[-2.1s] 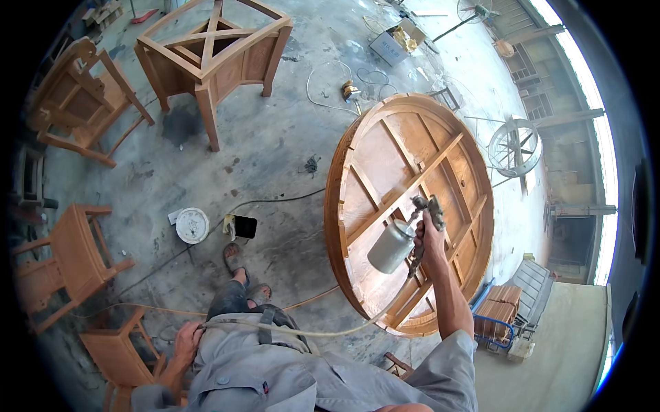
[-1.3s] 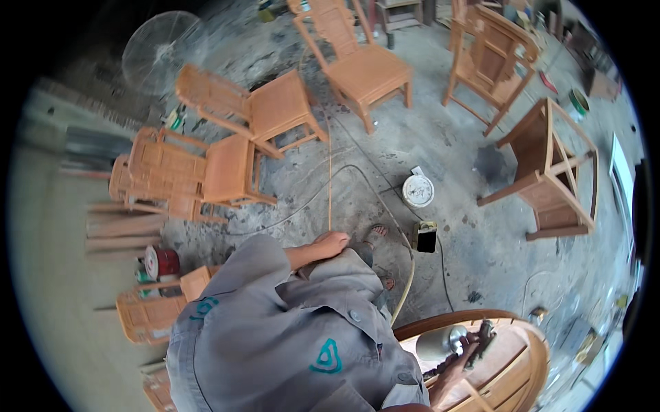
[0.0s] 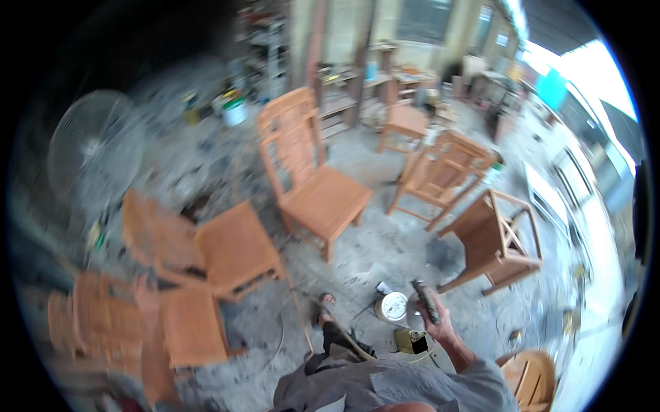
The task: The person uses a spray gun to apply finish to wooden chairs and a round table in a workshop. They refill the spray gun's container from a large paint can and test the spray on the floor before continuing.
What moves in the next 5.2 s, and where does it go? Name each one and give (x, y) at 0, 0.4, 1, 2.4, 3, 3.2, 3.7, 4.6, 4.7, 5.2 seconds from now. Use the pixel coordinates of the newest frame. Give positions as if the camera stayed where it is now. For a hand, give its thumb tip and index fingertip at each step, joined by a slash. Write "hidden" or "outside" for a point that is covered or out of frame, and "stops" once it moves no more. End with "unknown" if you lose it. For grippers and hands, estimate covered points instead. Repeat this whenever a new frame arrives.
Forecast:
metal spray gun: (426, 301) (394, 266) (397, 242) (363, 223) (369, 244) (375, 247) (383, 235) (346, 202) (337, 194) (336, 199)
silver spray gun cup: (416, 314) (393, 276) (390, 250) (367, 229) (376, 252) (383, 255) (389, 242) (353, 208) (347, 201) hidden
beige air hose: (351, 340) (350, 267) (339, 239) (333, 204) hidden hidden hidden hidden hidden hidden
carved wooden chair: (309, 185) (309, 185) (309, 185) (337, 172) (349, 174) stops
left hand: (158, 275)/(153, 267) (204, 247)/(194, 244) (133, 275)/(125, 283) (312, 115)/(309, 112) (311, 150)/(315, 137) (269, 245)/(269, 240) (318, 259)/(316, 256) (278, 236)/(275, 237) (272, 230)/(268, 233) (243, 234)/(239, 237)
right hand: (421, 310)/(425, 288) (390, 274)/(392, 253) (394, 245)/(394, 232) (351, 221)/(371, 214) (355, 247)/(380, 236) (362, 252)/(383, 238) (373, 236)/(386, 224) (335, 206)/(352, 194) (326, 199)/(344, 187) (327, 202)/(338, 194)

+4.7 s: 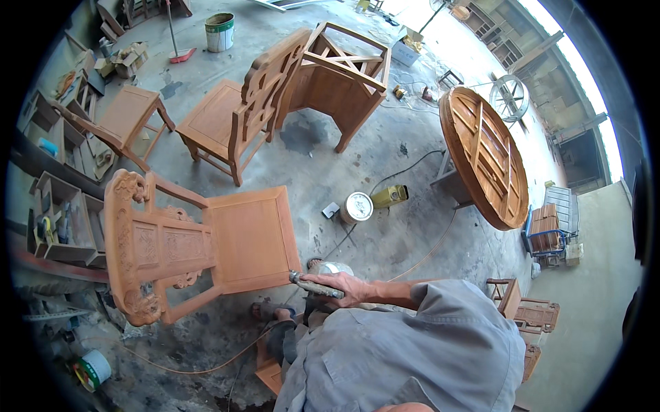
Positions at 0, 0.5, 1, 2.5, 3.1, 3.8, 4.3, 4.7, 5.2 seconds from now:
metal spray gun: (317, 287) (314, 286) (259, 308) (68, 359) hidden hidden hidden outside hidden
silver spray gun cup: (330, 275) hidden hidden (83, 380) hidden hidden hidden outside outside
beige air hose: hidden hidden hidden (91, 384) hidden hidden hidden outside outside
left hand: (288, 340)/(284, 341) (303, 370)/(299, 371) (305, 387)/(305, 388) (123, 383)/(124, 363) outside unknown
right hand: (325, 303)/(303, 276) (319, 299)/(298, 280) (271, 321)/(246, 300) (72, 370)/(67, 353) unknown

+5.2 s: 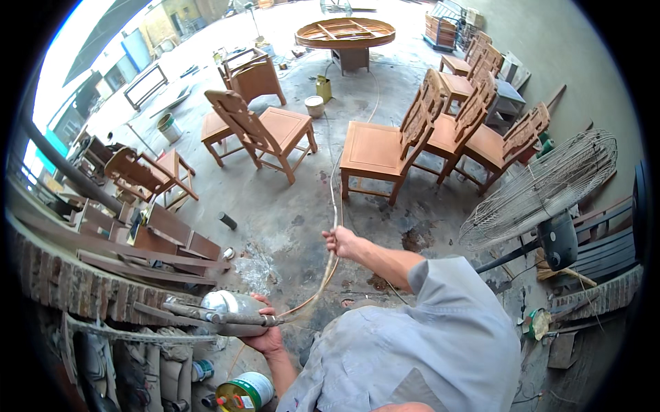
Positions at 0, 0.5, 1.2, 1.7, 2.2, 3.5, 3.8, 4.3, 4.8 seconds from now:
metal spray gun: (206, 315) (218, 191) (264, 181) (277, 138) (319, 89) (288, 133) (291, 172) (302, 274) (315, 389)
silver spray gun cup: (237, 313) (244, 217) (276, 208) (280, 166) (324, 112) (288, 161) (269, 204) (288, 321) (307, 393)
beige air hose: (330, 263) (344, 176) (358, 216) (361, 180) (390, 113) (401, 235) (361, 291) (352, 309) outside
left hand: (230, 327)/(240, 296) (237, 233)/(250, 208) (260, 213)/(278, 196) (259, 170)/(285, 155) (311, 113)/(328, 106) (275, 163)/(296, 156) (248, 209)/(269, 202) (268, 335)/(279, 315) (287, 399)/(295, 385)
right hand: (327, 230)/(323, 233) (364, 99)/(364, 86) (364, 164)/(364, 166) (366, 120)/(363, 125) (393, 46)/(396, 51) (396, 260)/(396, 262) (401, 313)/(403, 310) (327, 293)/(304, 274) outside/(266, 398)

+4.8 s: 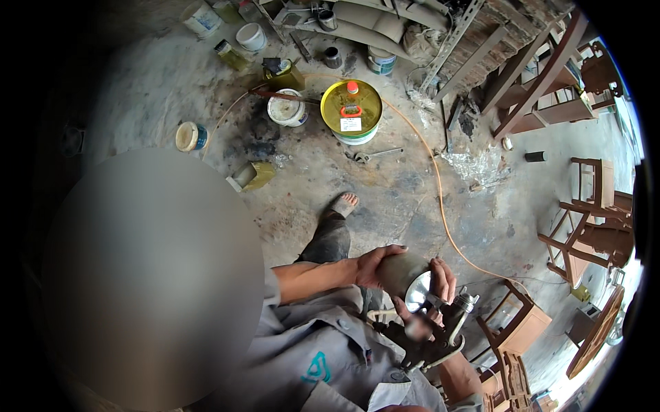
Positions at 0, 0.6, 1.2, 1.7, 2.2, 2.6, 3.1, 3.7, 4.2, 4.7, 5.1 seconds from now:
metal spray gun: (438, 335) (378, 350) outside (325, 398) (339, 250) (347, 225) (354, 219) (351, 207) (358, 213) (372, 205) (372, 207)
silver spray gun cup: (406, 278) (352, 269) (336, 278) (318, 260) (325, 201) (331, 193) (337, 190) (334, 186) (331, 181) (322, 174) (324, 171)
beige air hose: (379, 313) (341, 333) (291, 354) (280, 334) (369, 229) (369, 213) (374, 209) (356, 206) (343, 203) (382, 236) (380, 239)
left hand: (401, 245)/(416, 260) (364, 233)/(376, 262) (337, 241)/(354, 263) (315, 225)/(342, 246) (326, 178)/(340, 196) (337, 173)/(345, 189) (342, 171)/(351, 186) (334, 167)/(346, 180) (329, 161)/(343, 173) (316, 154)/(335, 162) (315, 152)/(334, 158)
right hand: (391, 302)/(436, 259) (334, 308)/(337, 266) (294, 375)/(326, 355) (291, 346)/(314, 321) (327, 226)/(330, 212) (331, 211)/(340, 199) (342, 207)/(347, 196) (333, 203)/(343, 189) (345, 207)/(357, 191) (382, 210)/(389, 194) (382, 213)/(389, 201)

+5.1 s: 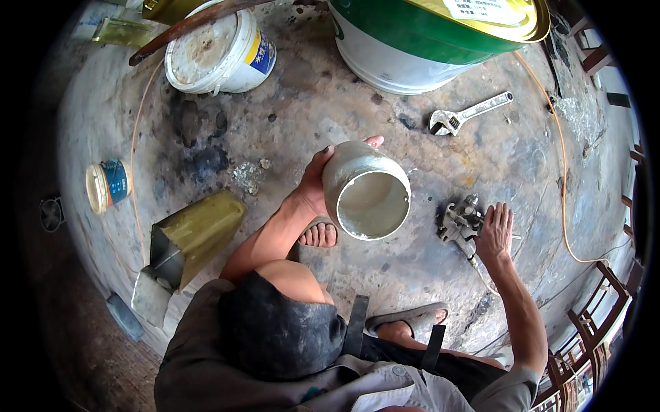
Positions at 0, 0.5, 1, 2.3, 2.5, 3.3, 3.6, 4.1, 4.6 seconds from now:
silver spray gun cup: (366, 192) (343, 195) (207, 275) (180, 293) (174, 291) (144, 292) (131, 298) (121, 290) (118, 288)
left hand: (326, 145)/(377, 146) (288, 163)/(340, 164) (187, 296)/(202, 261) (169, 318)/(179, 295) (163, 317)/(174, 291) (119, 316)/(142, 306) (101, 311)/(121, 321) (95, 300)/(102, 307) (92, 294)/(94, 303)
right hand: (480, 230)/(490, 205) (443, 276)/(444, 245) (425, 272)/(422, 259) (420, 264)/(417, 255) (418, 263)/(416, 255) (416, 262)/(413, 251) (417, 258)/(413, 248) (418, 256)/(415, 245) (420, 252)/(418, 242)

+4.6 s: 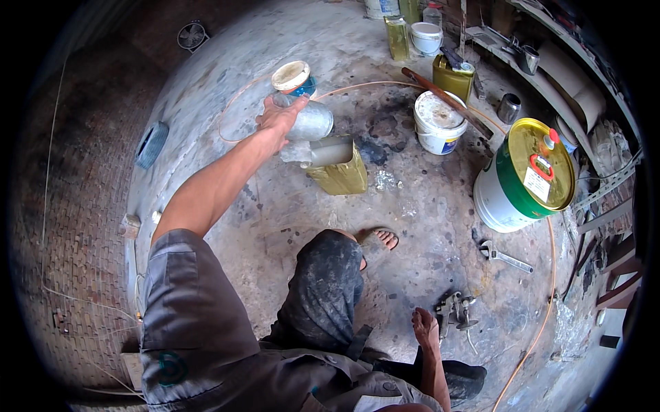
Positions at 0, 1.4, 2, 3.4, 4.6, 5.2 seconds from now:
silver spray gun cup: (307, 119) (317, 122) (393, 177) (477, 215) (460, 236) (447, 247)
left hand: (308, 99)/(269, 99) (285, 114)/(305, 121) (358, 153)/(388, 160) (447, 225)/(472, 206) (446, 209)/(444, 226) (437, 230)/(429, 240)
right hand: (416, 313)/(417, 310) (417, 316)/(419, 313) (413, 323)/(414, 320) (452, 330)/(465, 321) (455, 338)/(463, 331) (456, 333)/(463, 327)

